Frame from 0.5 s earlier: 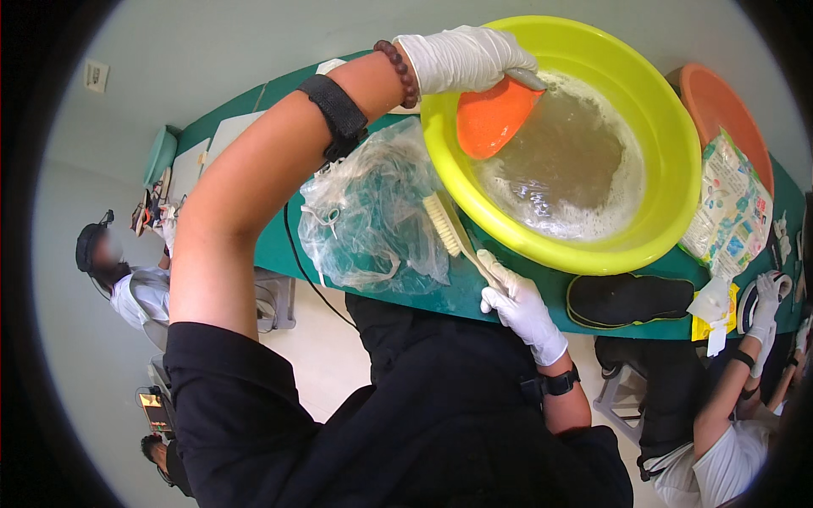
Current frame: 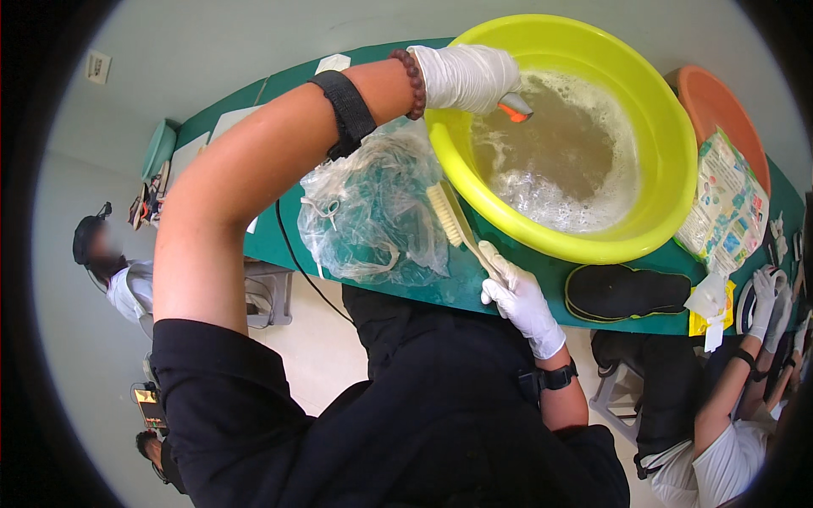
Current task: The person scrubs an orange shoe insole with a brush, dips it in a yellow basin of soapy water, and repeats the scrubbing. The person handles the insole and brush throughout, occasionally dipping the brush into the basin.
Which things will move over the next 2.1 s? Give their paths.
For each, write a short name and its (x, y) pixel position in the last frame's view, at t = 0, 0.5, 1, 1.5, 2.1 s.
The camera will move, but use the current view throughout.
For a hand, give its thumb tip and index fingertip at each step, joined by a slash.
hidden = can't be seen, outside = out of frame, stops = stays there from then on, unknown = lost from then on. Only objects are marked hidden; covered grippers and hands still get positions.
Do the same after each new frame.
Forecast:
orange shoe insole: (514, 109) (490, 127) (513, 121) (526, 110) (535, 98)
left hand: (484, 105)/(506, 100) (484, 114)/(499, 106) (497, 118)/(504, 102) (507, 102)/(523, 95) (518, 103)/(533, 90)

